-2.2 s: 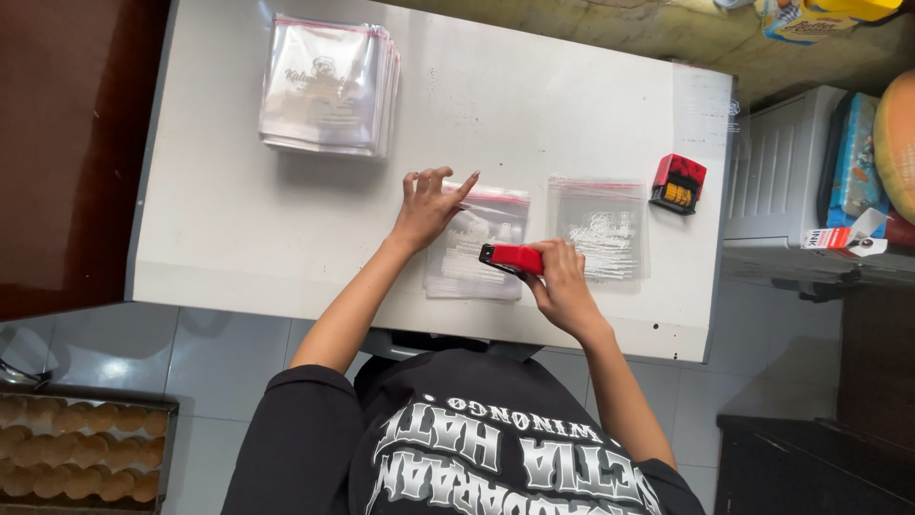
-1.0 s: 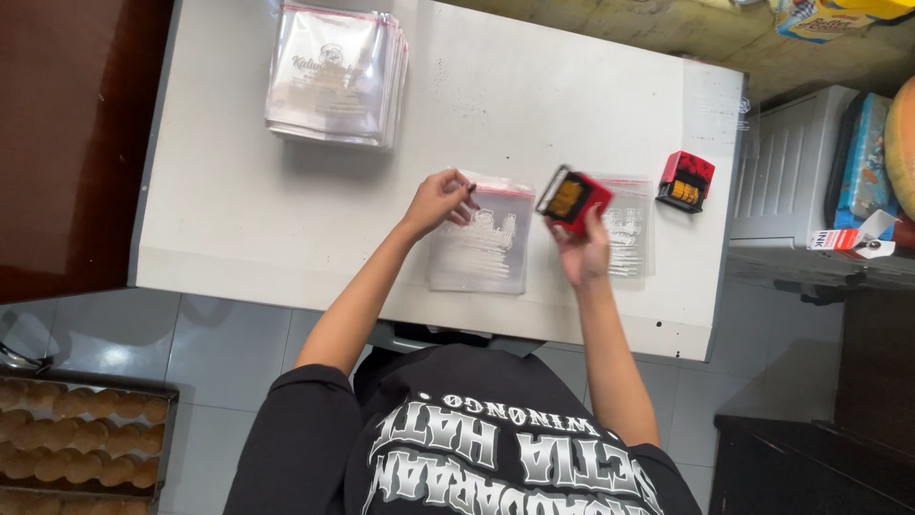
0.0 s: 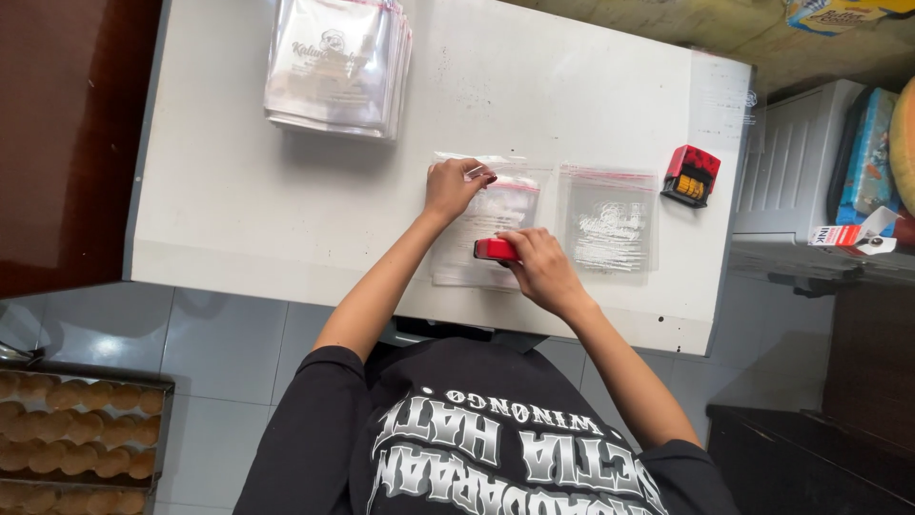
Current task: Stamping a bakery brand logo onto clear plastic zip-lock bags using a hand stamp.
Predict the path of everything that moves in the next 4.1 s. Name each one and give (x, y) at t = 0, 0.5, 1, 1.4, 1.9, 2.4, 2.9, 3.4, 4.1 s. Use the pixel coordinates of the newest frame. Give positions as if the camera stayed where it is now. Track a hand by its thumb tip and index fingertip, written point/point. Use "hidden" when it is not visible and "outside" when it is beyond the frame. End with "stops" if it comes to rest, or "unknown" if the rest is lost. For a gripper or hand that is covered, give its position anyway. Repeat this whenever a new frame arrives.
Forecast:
red and black hand stamp: (499, 250) (487, 254) (484, 255) (484, 253) (496, 252) (606, 243) (671, 264) (661, 271) (582, 244)
clear printed plastic bag: (488, 216) (488, 216) (487, 216) (486, 214) (489, 218) (493, 218) (608, 221) stops
left hand: (488, 180)/(489, 175) (487, 180)/(488, 175) (488, 182)/(488, 176) (489, 182)/(488, 177) (489, 180)/(487, 174) (514, 186)/(520, 177) (600, 192)/(601, 184) (575, 185)/(579, 142) (474, 188)/(473, 171)
right hand: (507, 260)/(501, 232) (492, 263)/(490, 237) (496, 261)/(494, 241) (506, 262)/(496, 244) (513, 263)/(510, 237) (613, 259)/(629, 236) (670, 278)/(695, 263) (662, 285)/(686, 271) (588, 259)/(605, 238)

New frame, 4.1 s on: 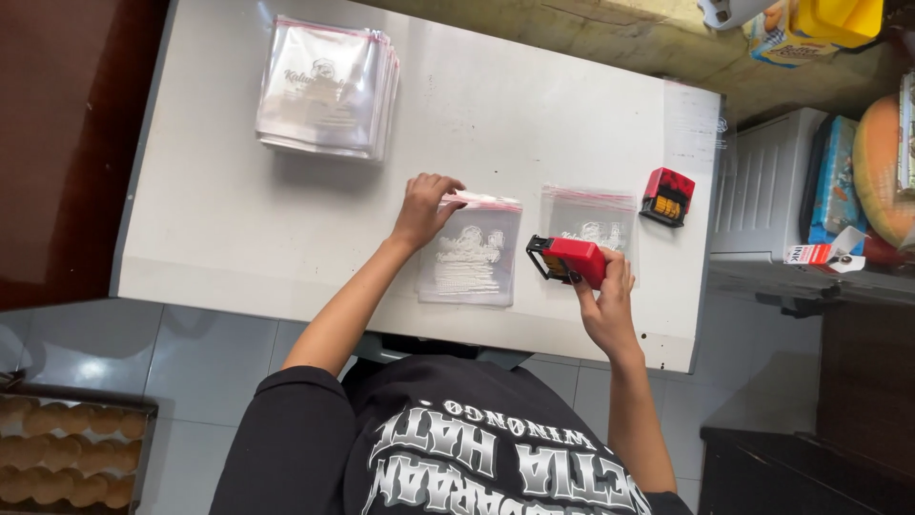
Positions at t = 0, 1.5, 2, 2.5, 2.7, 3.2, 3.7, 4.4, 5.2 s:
red and black hand stamp: (568, 260) (525, 255) (491, 266) (478, 275) (478, 275) (475, 273) (475, 273) (605, 258) (692, 317)
clear printed plastic bag: (470, 249) (468, 232) (469, 240) (469, 241) (469, 240) (468, 242) (469, 239) (498, 230) (601, 235)
left hand: (465, 206)/(464, 190) (475, 187)/(478, 168) (473, 195)/(470, 191) (473, 197)/(470, 192) (473, 197)/(470, 192) (472, 197)/(469, 192) (474, 195)/(471, 189) (490, 190)/(497, 176) (596, 214)/(609, 195)
right hand: (574, 274)/(589, 254) (534, 268)/(545, 245) (506, 279)/(501, 252) (492, 280)/(484, 258) (494, 280)/(486, 259) (474, 278)/(486, 264) (476, 277)/(485, 265) (609, 269)/(627, 253) (692, 322)/(707, 320)

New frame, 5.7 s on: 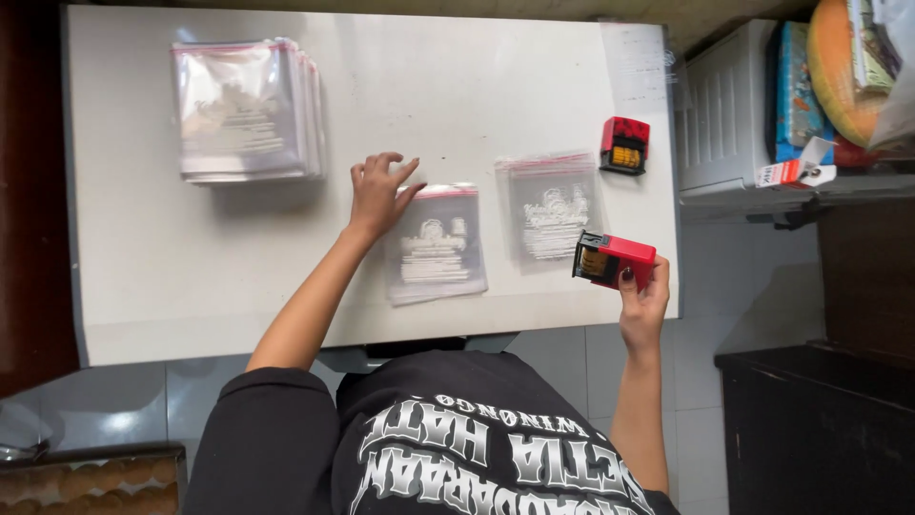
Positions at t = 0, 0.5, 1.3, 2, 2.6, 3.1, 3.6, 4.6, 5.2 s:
red and black hand stamp: (615, 262) (503, 251) (440, 235) (475, 309) (466, 201) (495, 213) (444, 270) stops
left hand: (420, 185)/(419, 164) (417, 203)/(415, 188) (420, 213)/(424, 195) (416, 223)/(417, 214) (413, 191)/(418, 181) (423, 189)/(412, 187) stops
right hand: (623, 267)/(630, 257) (505, 252)/(509, 239) (447, 242)/(439, 218) (494, 306)/(479, 283) (470, 199)/(468, 182) (506, 215)/(500, 194) (453, 277)/(444, 253) stops

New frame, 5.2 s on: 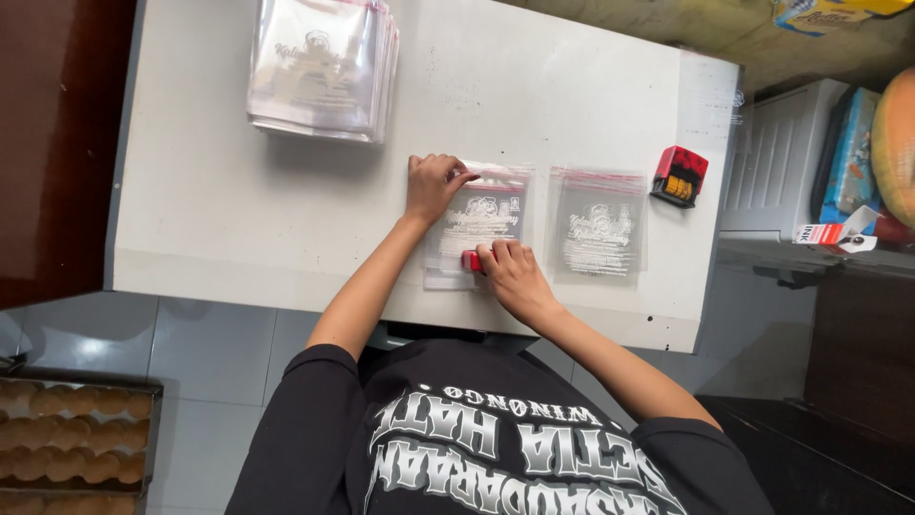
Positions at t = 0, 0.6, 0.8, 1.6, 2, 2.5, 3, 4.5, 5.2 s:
red and black hand stamp: (476, 262) (576, 261) (601, 282) (634, 327) (618, 317) (581, 287) (532, 268) (541, 218) (485, 264)
clear printed plastic bag: (480, 223) (485, 222) (494, 221) (611, 219) (604, 221) stops
left hand: (477, 176)/(465, 173) (486, 175)/(490, 165) (511, 163)/(516, 158) (602, 180)/(607, 165) (490, 153)/(493, 141) (460, 178)/(459, 166) (466, 193)/(476, 183) (483, 190)/(485, 183) (478, 186)/(481, 180)
right hand: (492, 266)/(481, 246) (583, 276)/(594, 250) (608, 293)/(621, 270) (638, 337)/(654, 320) (623, 327)/(635, 309) (585, 298)/(598, 276) (538, 278)/(544, 254) (547, 220)/(549, 197) (493, 272)/(489, 248)

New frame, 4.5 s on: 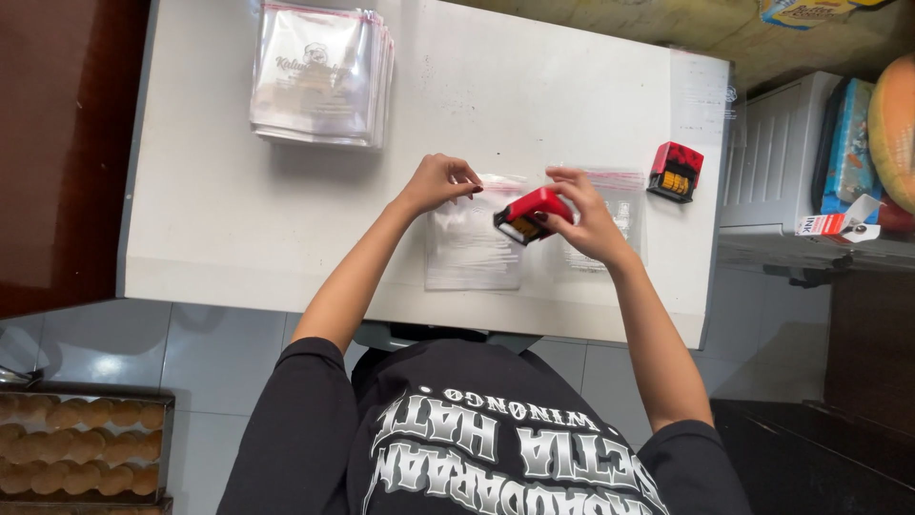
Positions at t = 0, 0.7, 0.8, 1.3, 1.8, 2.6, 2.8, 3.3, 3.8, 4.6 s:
red and black hand stamp: (533, 216) (480, 264) (481, 263) (480, 268) (480, 267) (574, 266) (606, 283) (670, 320) (580, 289) (541, 262)
clear printed plastic bag: (476, 230) (478, 228) (479, 228) (480, 229) (481, 229) (487, 220) (493, 212) (598, 212) stops
left hand: (477, 191)/(478, 184) (473, 188)/(475, 182) (473, 189)/(476, 183) (473, 189)/(476, 183) (471, 189)/(477, 182) (477, 171)/(483, 165) (502, 162)/(506, 153) (594, 184)/(598, 171) (498, 186)/(507, 169) (457, 201)/(444, 154)
right hand: (539, 218)/(540, 195) (488, 272)/(483, 248) (487, 272)/(483, 248) (485, 273)/(484, 250) (492, 270)/(485, 254) (581, 277)/(592, 256) (612, 296)/(625, 277) (674, 330)/(691, 318) (583, 303)/(593, 279) (551, 273)/(551, 246)

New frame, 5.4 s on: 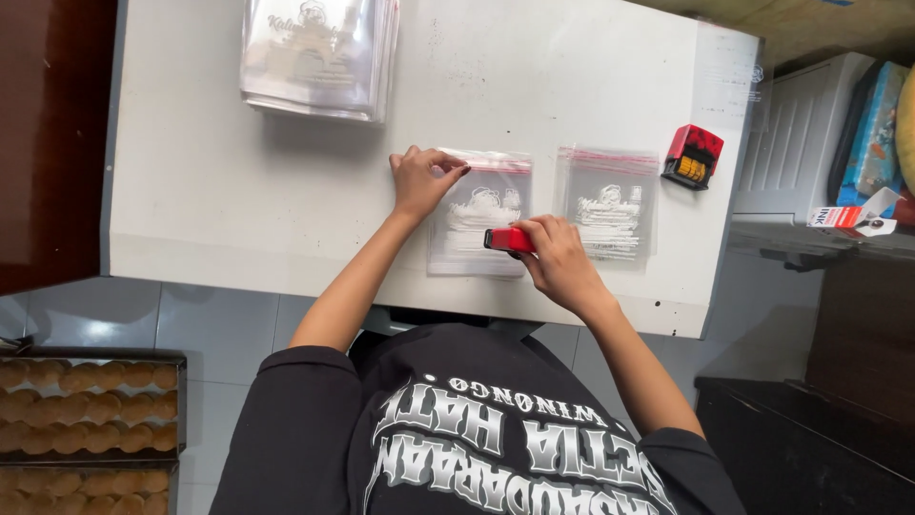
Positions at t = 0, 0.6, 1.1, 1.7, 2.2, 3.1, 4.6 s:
red and black hand stamp: (510, 240) (499, 256) (489, 259) (482, 259) (478, 258) (547, 236) (693, 305)
clear printed plastic bag: (482, 212) (481, 212) (482, 213) (480, 212) (482, 213) (479, 217) (629, 205)
left hand: (465, 170)/(463, 166) (474, 180)/(471, 168) (467, 170)/(460, 161) (465, 172)/(460, 163) (466, 173)/(461, 164) (462, 172)/(471, 148) (623, 168)/(636, 150)
right hand: (519, 253)/(515, 224) (508, 266)/(504, 239) (495, 266)/(492, 241) (488, 266)/(486, 240) (490, 260)/(483, 243) (563, 251)/(566, 223) (688, 319)/(717, 306)

